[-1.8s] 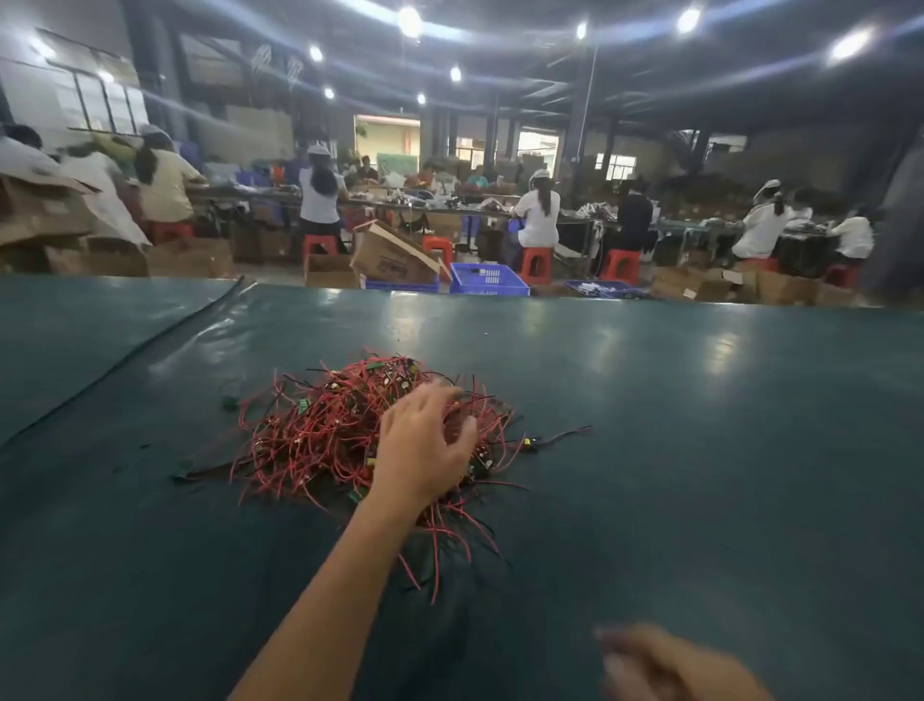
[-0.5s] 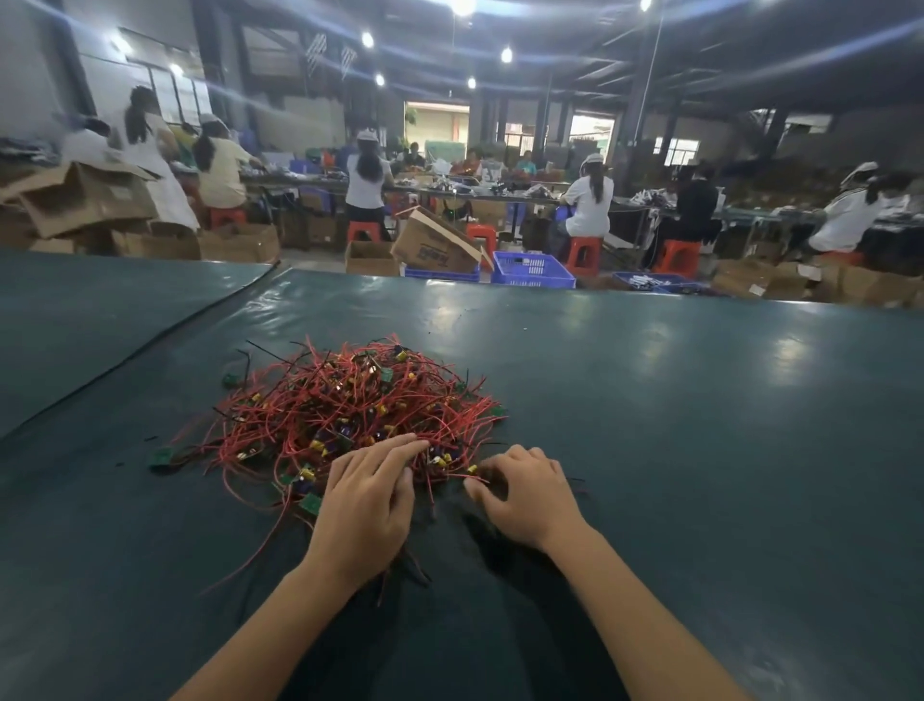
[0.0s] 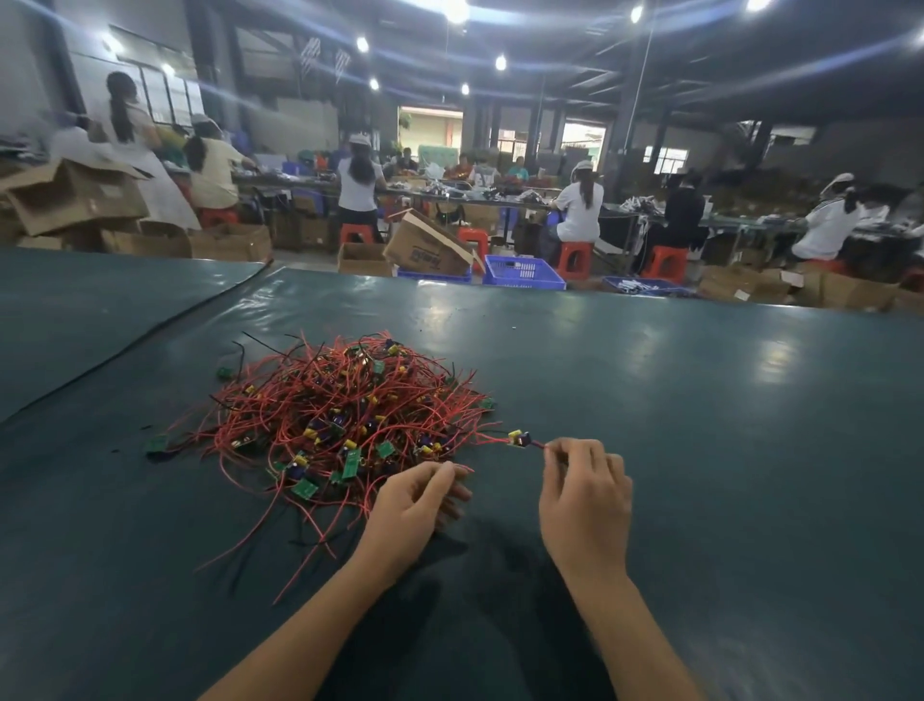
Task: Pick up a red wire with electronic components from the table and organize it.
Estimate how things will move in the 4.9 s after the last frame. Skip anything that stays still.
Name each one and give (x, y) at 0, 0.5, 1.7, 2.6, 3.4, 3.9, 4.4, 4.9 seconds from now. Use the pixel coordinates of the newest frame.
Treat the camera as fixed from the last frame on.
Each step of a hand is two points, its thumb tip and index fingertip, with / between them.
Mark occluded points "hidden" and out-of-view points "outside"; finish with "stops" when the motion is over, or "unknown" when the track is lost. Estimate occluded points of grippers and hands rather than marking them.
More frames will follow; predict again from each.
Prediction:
red wire with small circuit board: (520, 438) (469, 469) (475, 501) (464, 493) (456, 489) (450, 485) (442, 498) (449, 490)
left hand: (445, 466)/(468, 478) (446, 456)/(461, 444) (469, 491)/(476, 484) (465, 484)/(475, 501) (455, 474)/(466, 498) (443, 468)/(455, 493) (415, 454)/(437, 476) (442, 477)/(449, 461)
right hand: (554, 458)/(554, 460) (497, 482)/(491, 484) (473, 475)/(462, 491) (521, 466)/(518, 474) (556, 467)/(537, 469) (562, 463)/(556, 451) (592, 461)/(568, 451) (483, 471)/(458, 490)

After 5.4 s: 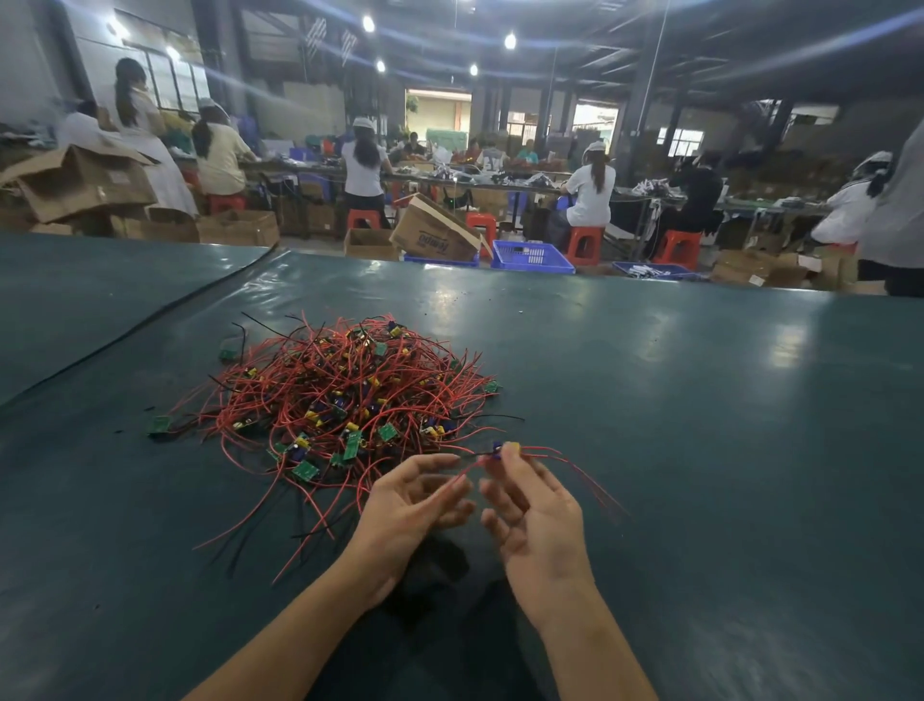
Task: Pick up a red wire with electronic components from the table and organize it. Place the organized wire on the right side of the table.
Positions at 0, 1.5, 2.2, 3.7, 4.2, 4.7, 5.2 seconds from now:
red wire with small circuit board: (500, 451) (452, 476) (450, 479) (450, 479) (522, 468) (622, 454) (620, 482)
left hand: (466, 485)/(463, 465) (457, 457)/(471, 483) (453, 458)/(469, 495) (473, 474)/(479, 494) (503, 528)/(486, 447) (413, 435)/(416, 410) (385, 457)/(376, 425)
right hand: (495, 455)/(489, 454) (518, 446)/(501, 453) (550, 452)/(537, 435) (534, 441)/(501, 471) (527, 441)/(513, 455) (612, 441)/(627, 452) (511, 461)/(538, 435)

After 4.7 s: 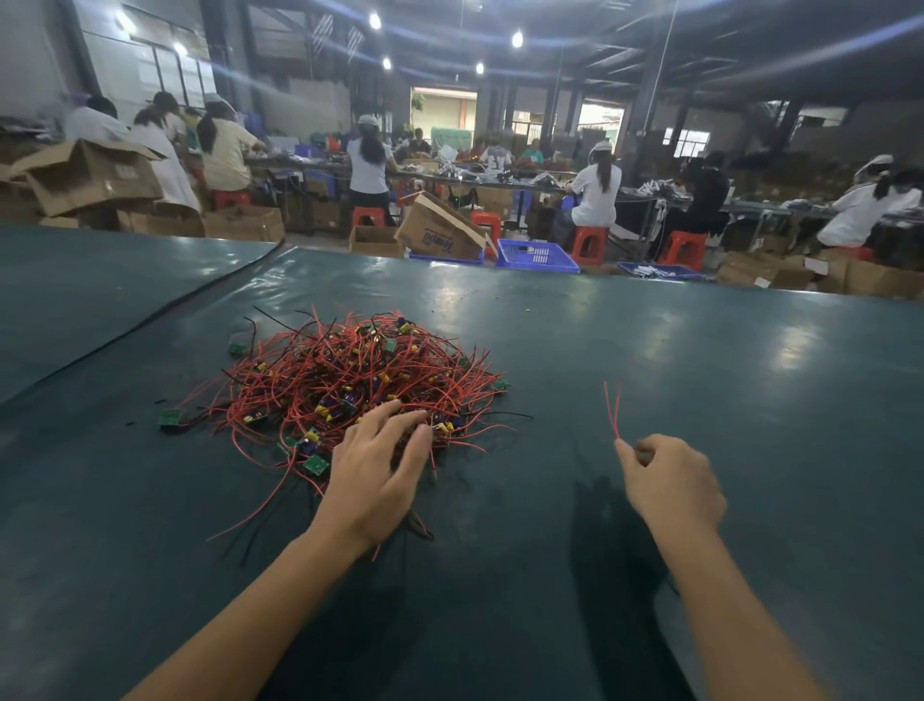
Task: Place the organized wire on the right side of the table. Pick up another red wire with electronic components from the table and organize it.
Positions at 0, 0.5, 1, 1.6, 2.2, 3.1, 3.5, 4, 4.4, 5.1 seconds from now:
red wire with small circuit board: (632, 452) (631, 481) stops
red wire with small circuit board: hidden (380, 460) (449, 485) (519, 475) (470, 485) (461, 484) (452, 479) (448, 476) (445, 453) (465, 490)
left hand: (425, 430)/(427, 406) (395, 453)/(386, 421) (469, 486)/(463, 412) (510, 511)/(507, 528) (467, 477)/(471, 485) (462, 476)/(463, 493) (455, 472)/(455, 491) (449, 463)/(451, 484) (434, 454)/(444, 466) (464, 460)/(491, 508)
right hand: (622, 440)/(636, 451) (522, 458)/(548, 433) (458, 483)/(456, 462) (540, 451)/(519, 467) (480, 465)/(459, 480) (538, 454)/(541, 430) (556, 455)/(539, 442) (552, 458)/(546, 438) (565, 457)/(549, 444) (480, 459)/(450, 495)

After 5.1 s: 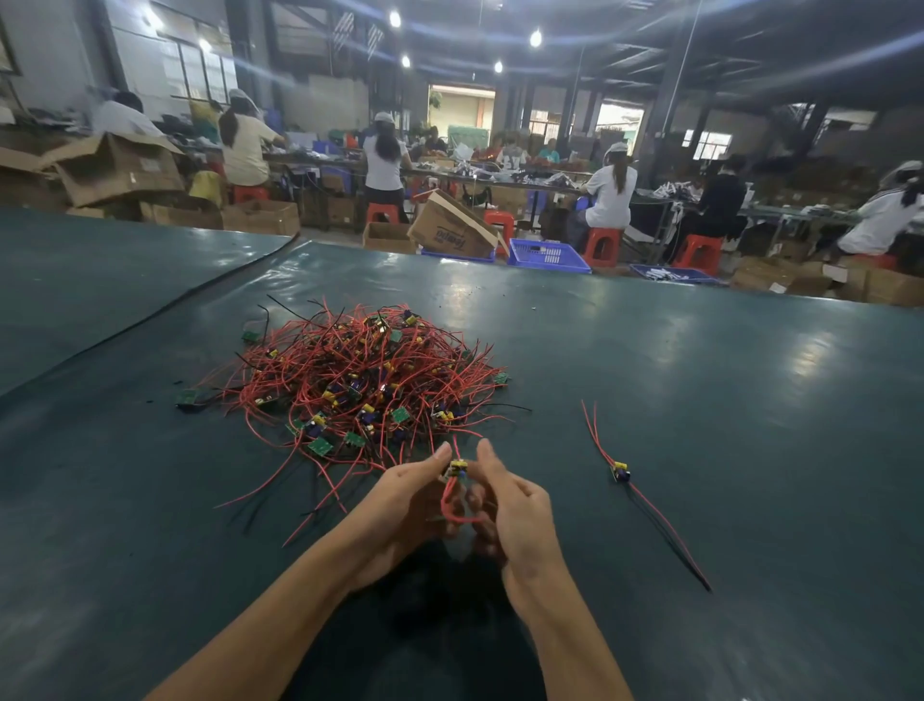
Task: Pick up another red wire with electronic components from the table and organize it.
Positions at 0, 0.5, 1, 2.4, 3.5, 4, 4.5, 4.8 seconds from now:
red wire with small circuit board: (456, 470) (470, 458) (466, 462) (474, 487) (466, 473) (459, 470) (595, 449) (610, 480)
left hand: (456, 440)/(481, 488) (483, 487)/(483, 496) (465, 455)/(469, 486) (486, 485)/(469, 515) (480, 470)/(461, 507) (456, 443)/(468, 490) (416, 458)/(432, 451) (394, 458)/(421, 441)
right hand: (472, 441)/(443, 475) (490, 443)/(467, 453) (465, 450)/(453, 458) (576, 449)/(564, 447) (563, 439)/(555, 442) (456, 459)/(454, 450) (586, 443)/(599, 435) (596, 466)/(632, 436)

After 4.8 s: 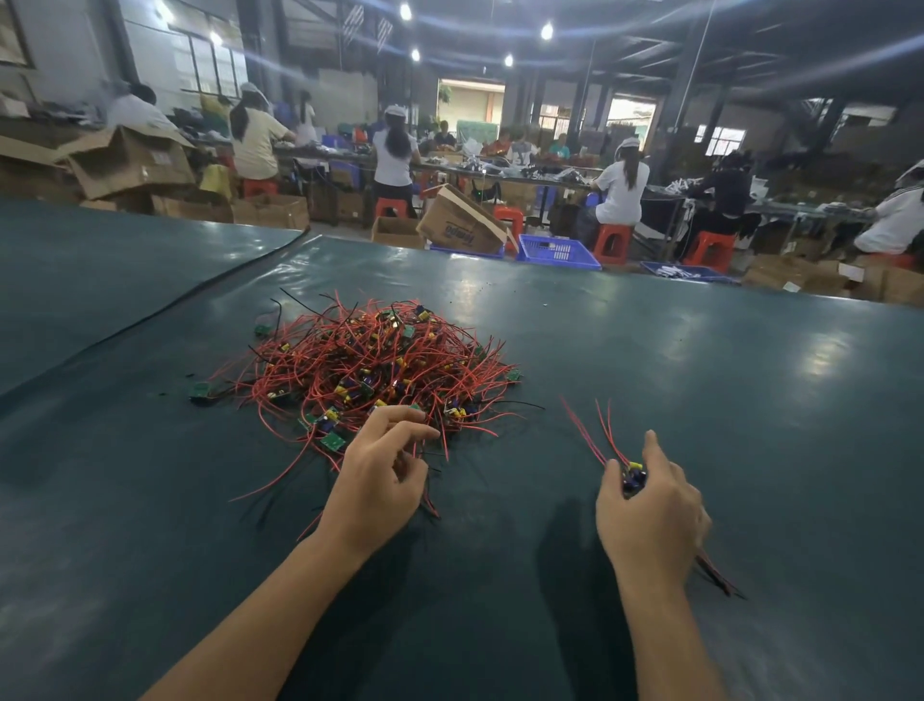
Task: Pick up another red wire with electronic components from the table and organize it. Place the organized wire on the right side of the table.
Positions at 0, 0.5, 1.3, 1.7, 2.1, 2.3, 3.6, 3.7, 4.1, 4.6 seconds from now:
red wire with small circuit board: (416, 408) (416, 419) (490, 467) (492, 476) (491, 483) (493, 476) (485, 479) (485, 478) stops
left hand: (409, 455)/(437, 439) (425, 424)/(417, 406) (490, 484)/(489, 446) (484, 465)/(479, 445) (465, 473)/(472, 474) (462, 453)/(459, 461) (487, 457)/(485, 460) (485, 456)/(482, 459) (486, 455)/(484, 460) (484, 460)/(481, 468)
right hand: (613, 467)/(650, 436) (514, 459)/(541, 409) (492, 449)/(475, 448) (488, 457)/(485, 452) (502, 459)/(547, 434) (502, 461)/(510, 450) (481, 460)/(473, 468) (479, 460)/(471, 464) (488, 447)/(488, 459) (541, 438)/(545, 451)

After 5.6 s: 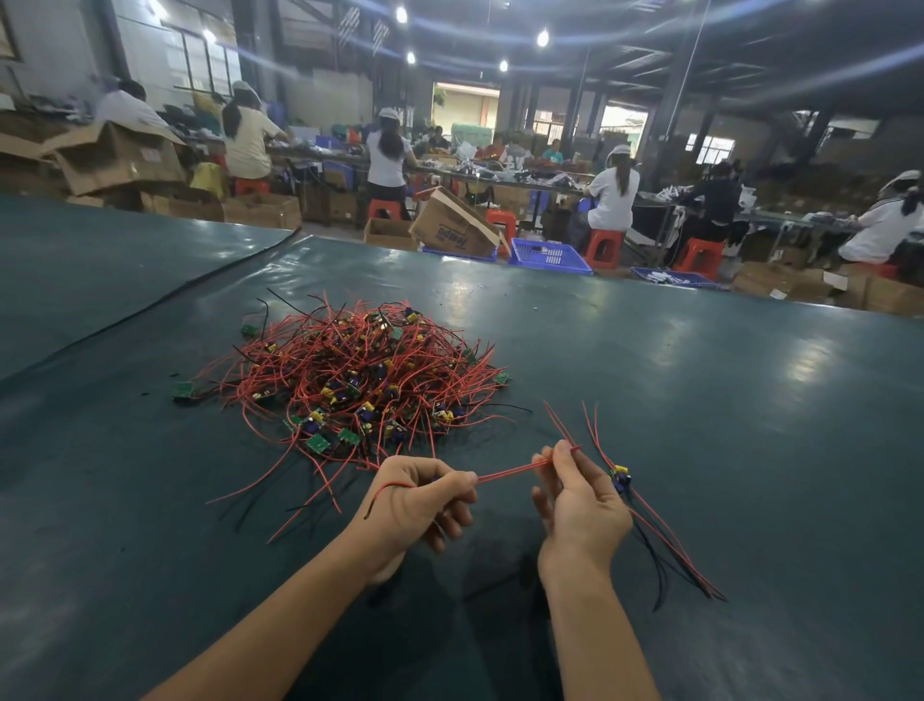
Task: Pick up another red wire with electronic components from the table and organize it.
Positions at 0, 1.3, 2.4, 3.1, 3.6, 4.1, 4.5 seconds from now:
red wire with small circuit board: (465, 483) (445, 464) (450, 472) (470, 458) (456, 468) (458, 471) (447, 459)
left hand: (473, 473)/(473, 504) (473, 467)/(473, 482) (459, 452)/(472, 490) (443, 432)/(465, 488) (450, 435)/(472, 481) (459, 446)/(471, 492) (449, 433)/(468, 476)
right hand: (551, 444)/(556, 447) (569, 440)/(570, 448) (473, 440)/(444, 475) (489, 448)/(472, 471) (470, 452)/(454, 476) (559, 456)/(564, 466) (502, 434)/(489, 470)

